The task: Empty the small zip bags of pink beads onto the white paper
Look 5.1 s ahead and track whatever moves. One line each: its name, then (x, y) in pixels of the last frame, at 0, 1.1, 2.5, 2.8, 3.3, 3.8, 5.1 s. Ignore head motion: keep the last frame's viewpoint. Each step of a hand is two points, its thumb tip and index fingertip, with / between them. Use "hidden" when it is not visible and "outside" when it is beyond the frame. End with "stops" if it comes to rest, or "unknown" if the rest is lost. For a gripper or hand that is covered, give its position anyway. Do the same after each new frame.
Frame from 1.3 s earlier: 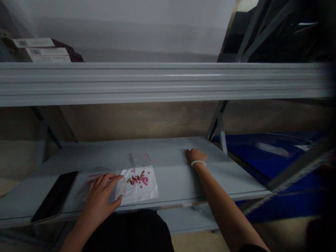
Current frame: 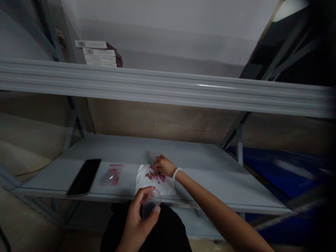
empty clear zip bag: (151, 202) (153, 204) (162, 221) (161, 230) (156, 222) (155, 224) (181, 176)
left hand: (158, 205)/(155, 190) (158, 208)/(156, 192) (155, 205)/(153, 213) (150, 208)/(147, 220) (149, 212)/(150, 216) (151, 214)/(153, 217) (146, 201)/(144, 188)
right hand: (155, 167)/(153, 171) (160, 163)/(160, 164) (173, 209)/(174, 217) (172, 212)/(176, 225) (160, 215)/(158, 210) (158, 213)/(156, 215) (183, 166)/(181, 166)

